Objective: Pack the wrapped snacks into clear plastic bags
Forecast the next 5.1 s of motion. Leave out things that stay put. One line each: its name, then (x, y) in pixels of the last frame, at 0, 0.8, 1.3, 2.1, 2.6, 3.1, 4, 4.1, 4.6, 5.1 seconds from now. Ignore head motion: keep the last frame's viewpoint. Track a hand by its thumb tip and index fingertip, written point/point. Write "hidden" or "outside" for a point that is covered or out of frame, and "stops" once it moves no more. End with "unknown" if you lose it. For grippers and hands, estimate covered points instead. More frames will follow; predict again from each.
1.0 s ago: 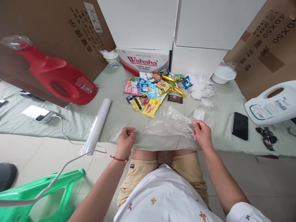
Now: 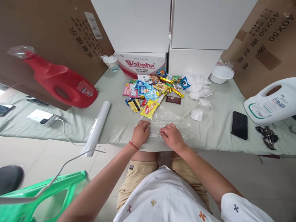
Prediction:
clear plastic sheet: (171, 125) (167, 134) (167, 136) (167, 137) (167, 135) (168, 135) (167, 132) (167, 132) (165, 132) (164, 133)
brown snack packet: (173, 99) (173, 99) (172, 99) (163, 128) stops
left hand: (147, 126)/(151, 124) (145, 137)/(149, 136) (150, 136)/(152, 125) (148, 128)/(149, 119) stops
right hand: (160, 133)/(159, 133) (196, 140)/(190, 143) (172, 102)/(176, 99) (174, 117)/(173, 113) (181, 84)/(180, 78) (180, 83)/(179, 81) (155, 84)/(160, 76) (146, 95)/(145, 89) (157, 91)/(156, 92) (156, 91)/(156, 92)

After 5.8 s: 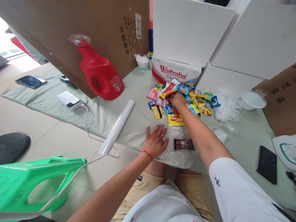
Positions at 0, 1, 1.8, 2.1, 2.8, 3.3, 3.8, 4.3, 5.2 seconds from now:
clear plastic sheet: (182, 150) (183, 149) (188, 153) (187, 152) (183, 150) (185, 151) (186, 150) (189, 151) (186, 152)
bunch of brown snack packets: hidden (184, 120) (214, 147) (186, 142) (184, 142) (182, 144) (182, 145) (183, 146) (184, 141)
left hand: (168, 139)/(168, 129) (169, 139)/(167, 127) (168, 139)/(168, 127) (168, 138)/(167, 127) (166, 139)/(168, 130) (160, 146)/(160, 133) (158, 160)/(163, 160) (165, 158)/(167, 161) (162, 164)/(166, 166)
right hand: (170, 99)/(177, 95) (187, 128)/(184, 124) (216, 156)/(211, 152) (188, 144)/(188, 140) (189, 150)/(187, 142) (182, 154)/(182, 136) (203, 178)/(195, 173) (188, 154)/(187, 139) (188, 149)/(187, 141)

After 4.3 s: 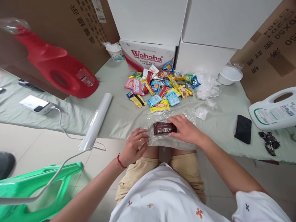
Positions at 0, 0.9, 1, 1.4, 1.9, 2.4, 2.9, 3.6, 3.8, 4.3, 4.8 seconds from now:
clear plastic sheet: (170, 131) (169, 133) (170, 133) (170, 130) (173, 127) stops
brown snack packet: (164, 129) (168, 124) (170, 125) (172, 129) (172, 129) (172, 129) (177, 128) (177, 128) (177, 128) (174, 125) (172, 124)
bunch of brown snack packets: (165, 128) (169, 124) (171, 123) (174, 128) (174, 128) (174, 128) (178, 128) (178, 128) (179, 127) (175, 125) (173, 124)
left hand: (147, 141)/(150, 143) (147, 147)/(151, 149) (147, 148)/(151, 149) (146, 149)/(150, 149) (148, 127)/(148, 128) (155, 125)/(161, 119) (171, 134)/(177, 127) (171, 133)/(177, 126) (172, 133)/(178, 126) (164, 134)/(170, 135) (158, 128)/(155, 124)
right hand: (169, 133)/(167, 120) (171, 130)/(170, 123) (172, 131)/(171, 123) (173, 144)/(174, 124) (190, 122)/(190, 125) (186, 122)/(185, 124) (173, 115)/(168, 115) (169, 110)/(167, 104) (170, 108)/(170, 108) (171, 132)/(164, 126) (170, 136)/(164, 128)

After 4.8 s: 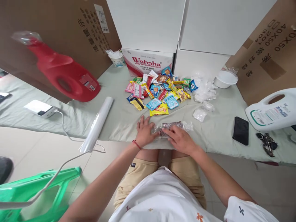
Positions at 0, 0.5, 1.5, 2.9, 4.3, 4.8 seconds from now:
clear plastic sheet: (172, 127) (174, 125) (174, 125) (162, 129) (222, 112) (229, 74)
brown snack packet: (171, 126) (172, 125) (174, 125) (162, 129) (222, 112) (229, 75)
bunch of brown snack packets: (172, 126) (172, 125) (174, 125) (162, 129) (222, 112) (229, 75)
left hand: (157, 130)/(154, 126) (166, 123)/(164, 125) (168, 129)/(171, 126) (160, 122)/(165, 114) (161, 128)/(162, 128) (159, 131)/(162, 129)
right hand: (168, 138)/(163, 130) (172, 136)/(164, 130) (182, 119)/(180, 120) (166, 132)/(160, 123) (227, 107)/(225, 112) (230, 81)/(228, 84)

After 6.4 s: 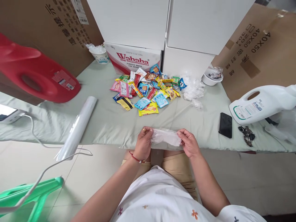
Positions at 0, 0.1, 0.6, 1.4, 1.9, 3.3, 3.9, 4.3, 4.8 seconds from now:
clear plastic sheet: (166, 137) (166, 137) (160, 128) (159, 130) (168, 135) (153, 134) (168, 134) (170, 142) (164, 132)
left hand: (154, 129)/(152, 132) (154, 128)/(152, 131) (148, 126)/(146, 129) (148, 132)/(147, 133) (148, 137)/(145, 139) (127, 134)/(125, 133) (161, 131)/(160, 131) (154, 146)/(153, 129) (151, 136)/(154, 126)
right hand: (178, 132)/(178, 135) (178, 132)/(178, 135) (171, 133)/(166, 133) (165, 140)/(161, 141) (186, 122)/(186, 123) (180, 139)/(175, 140) (191, 149)/(184, 149) (208, 147)/(202, 146) (161, 100)/(165, 98)

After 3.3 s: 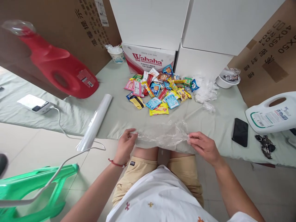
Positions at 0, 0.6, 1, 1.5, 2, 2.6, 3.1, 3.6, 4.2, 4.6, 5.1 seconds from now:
clear plastic sheet: (163, 134) (178, 136) (179, 143) (173, 132) (176, 133) stops
light blue snack packet: (171, 101) (171, 101) (171, 101) (169, 100) (155, 103) (175, 120) (174, 131) (174, 131) (174, 131) (169, 128) (170, 130)
light blue snack packet: (154, 103) (154, 103) (154, 103) (154, 103) (152, 106) (173, 118) (172, 128) (172, 128) (172, 128) (167, 127) (169, 128)
blue biscuit packet: hidden hidden hidden hidden hidden (162, 82) (165, 83) (177, 96) (176, 129) (172, 127) (174, 129)
left hand: (138, 131)/(136, 130) (170, 132)/(170, 132) (162, 146)/(163, 129) (161, 136)/(164, 126) (161, 135)/(163, 125) (162, 136)/(160, 121) (159, 137)/(158, 122) unknown
right hand: (191, 143)/(186, 143) (202, 153)/(195, 153) (220, 153)/(213, 151) (171, 100)/(176, 98) (154, 106)/(151, 103) (174, 116)/(170, 116) (168, 91)/(169, 90) (180, 89)/(181, 94) (183, 135)/(181, 124) (172, 135)/(169, 121) (167, 121)/(166, 112)

